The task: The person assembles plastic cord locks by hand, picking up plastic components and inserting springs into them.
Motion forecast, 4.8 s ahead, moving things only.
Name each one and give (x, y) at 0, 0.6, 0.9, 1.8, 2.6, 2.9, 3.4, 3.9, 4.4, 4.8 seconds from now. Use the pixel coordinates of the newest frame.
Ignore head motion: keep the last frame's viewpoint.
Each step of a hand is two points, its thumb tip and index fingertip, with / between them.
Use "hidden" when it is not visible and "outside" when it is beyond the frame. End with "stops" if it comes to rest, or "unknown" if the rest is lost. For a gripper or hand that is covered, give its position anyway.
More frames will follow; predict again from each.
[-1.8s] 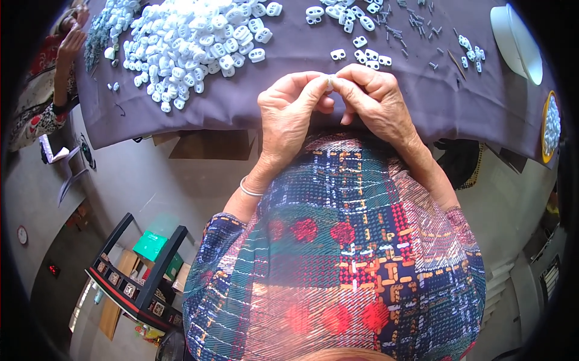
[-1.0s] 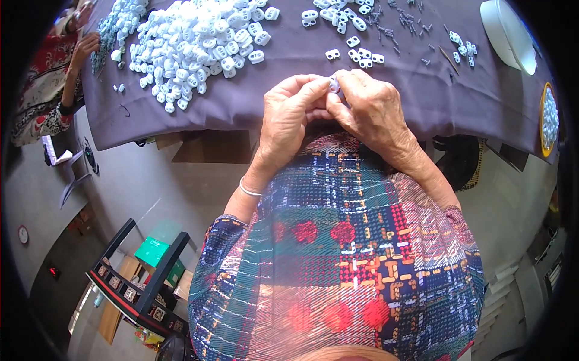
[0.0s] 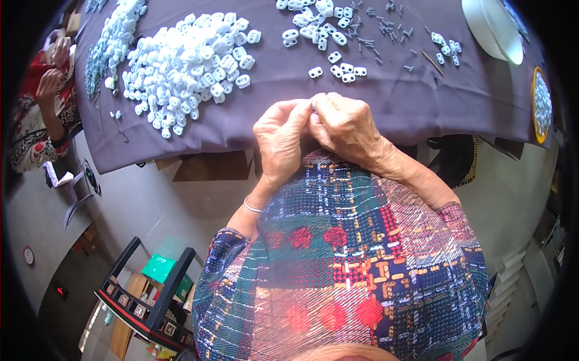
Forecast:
white two-hole cord lock insert: hidden hidden hidden hidden hidden hidden (297, 71) (294, 82) (303, 55) (329, 79)
left hand: (304, 104)/(308, 102) (303, 99)/(307, 98) (305, 98)/(309, 97) (282, 46)/(280, 36) (306, 53)/(304, 46) (306, 55)/(302, 46) (288, 74)/(292, 64) (294, 85)/(291, 80) (297, 61)/(291, 53) (321, 81)/(323, 74)
right hand: (315, 115)/(319, 110) (317, 108)/(318, 87) (318, 108)/(317, 93) (337, 81)/(336, 69) (342, 81)/(338, 68) (387, 64)/(389, 58) (383, 71)/(387, 69) (380, 76)/(383, 74) (382, 77)/(384, 75) (366, 83)/(366, 76)

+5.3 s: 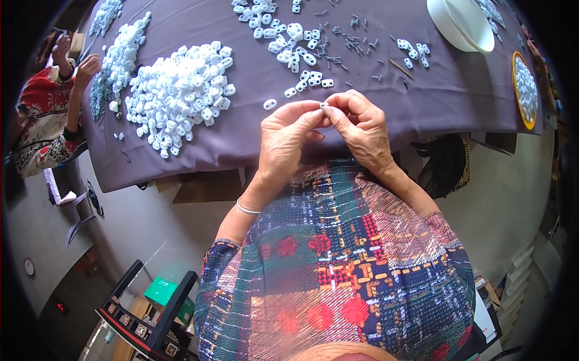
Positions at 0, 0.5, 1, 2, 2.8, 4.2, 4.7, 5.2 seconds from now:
white two-hole cord lock insert: (324, 106) (374, 85) (346, 98) (322, 119) (318, 117) (314, 112) (314, 113) (319, 107)
left hand: (316, 111)/(320, 104) (339, 90)/(340, 80) (321, 101)/(319, 95) (313, 125)/(308, 112) (302, 116)/(302, 110) (308, 117)/(310, 116) (308, 115)/(311, 114) (262, 115)/(253, 108)
right hand: (329, 109)/(327, 105) (379, 85)/(374, 85) (351, 97)/(347, 99) (326, 118)/(325, 118) (320, 116)/(320, 121) (319, 113)/(316, 117) (317, 113)/(315, 117) (322, 108)/(321, 112)

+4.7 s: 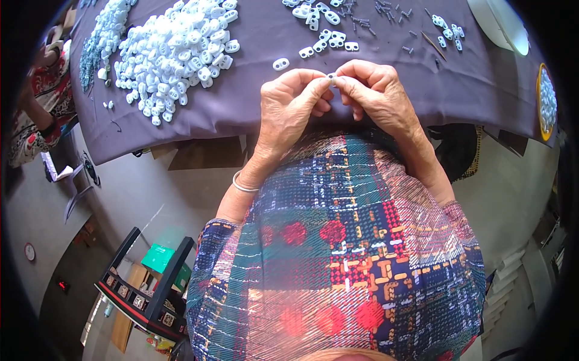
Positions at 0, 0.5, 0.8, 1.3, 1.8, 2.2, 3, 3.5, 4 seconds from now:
white oval cord lock housing: (281, 64) (281, 64) (281, 63) (293, 58) (299, 67) (305, 83) (303, 84) (305, 87) (309, 87)
white two-hole cord lock insert: (332, 79) (339, 73) (339, 73) (338, 74) (344, 74) (332, 79) (323, 80) (321, 83) (319, 85)
small dark metal spring: hidden (332, 76) (331, 76) (330, 77) (336, 77) (323, 82) (316, 84) (315, 86) hidden
left hand: (326, 81)/(328, 80) (270, 76)/(260, 68) (281, 67)/(271, 60) (290, 60)/(281, 54) (289, 69)/(293, 67) (294, 83)/(301, 79) (305, 93)/(305, 83) (299, 87)/(304, 83) (303, 88)/(307, 84)
right hand: (337, 80)/(333, 83) (343, 74)/(340, 79) (343, 74)/(340, 79) (342, 74)/(339, 79) (347, 74)/(343, 80) (336, 79)/(333, 84) (327, 79)/(327, 85) (324, 83)/(324, 88) (322, 85)/(321, 88)

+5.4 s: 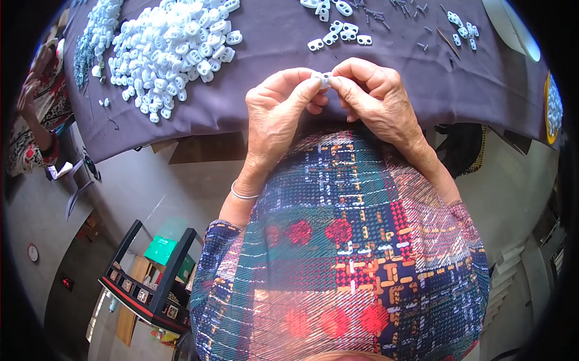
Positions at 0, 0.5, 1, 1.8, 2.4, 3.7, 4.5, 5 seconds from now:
white oval cord lock housing: (319, 79) (320, 80) (316, 71) (322, 76) (325, 83) (324, 69) (326, 75) (324, 74)
right hand: (333, 82)/(330, 83) (331, 82)/(328, 86) (326, 79)/(327, 71) (335, 74)/(332, 72) (336, 79)/(337, 81) (323, 82)/(329, 59) (330, 83)/(332, 75) (325, 84)/(327, 79)

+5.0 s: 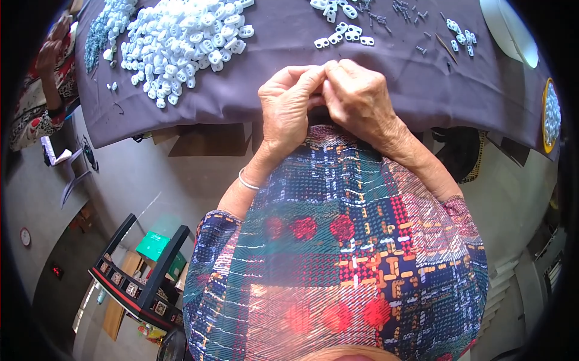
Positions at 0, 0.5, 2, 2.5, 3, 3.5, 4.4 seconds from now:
white two-hole cord lock insert: (321, 42) (321, 42) (321, 42) (321, 42) (321, 42) (322, 43) (338, 65)
left hand: (316, 69)/(319, 69) (310, 66)/(318, 69) (313, 69)/(320, 69) (303, 66)/(308, 67) (183, 30)/(178, 25) (318, 47)/(313, 36) (326, 62)/(329, 57)
right hand: (329, 82)/(331, 77) (327, 78)/(335, 70) (330, 83)/(331, 65) (323, 83)/(327, 66) (421, 52)/(428, 48) (397, 50)/(397, 44) (344, 66)/(339, 59)

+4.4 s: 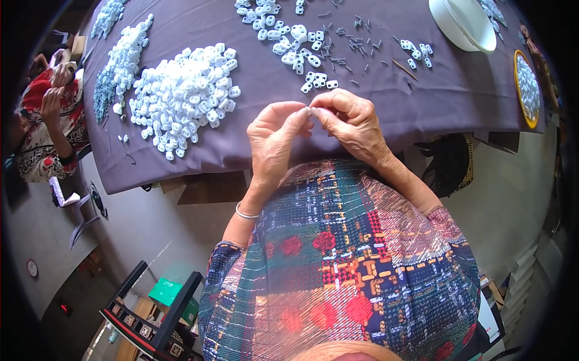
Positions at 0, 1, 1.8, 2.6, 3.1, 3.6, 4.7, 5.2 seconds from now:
white two-hole cord lock insert: (309, 111) (365, 87) (346, 97) (319, 109) (319, 110) (323, 105) stops
left hand: (301, 110)/(303, 105) (323, 95)/(322, 89) (306, 105)/(302, 100) (313, 114)/(307, 103) (314, 113)/(308, 103) (313, 112)/(307, 100) (314, 110)/(315, 108) (314, 109)/(314, 108)
right hand: (316, 111)/(312, 105) (363, 89)/(363, 88) (351, 96)/(348, 94) (324, 108)/(324, 108) (323, 109)/(323, 110) (326, 104)/(325, 108) stops

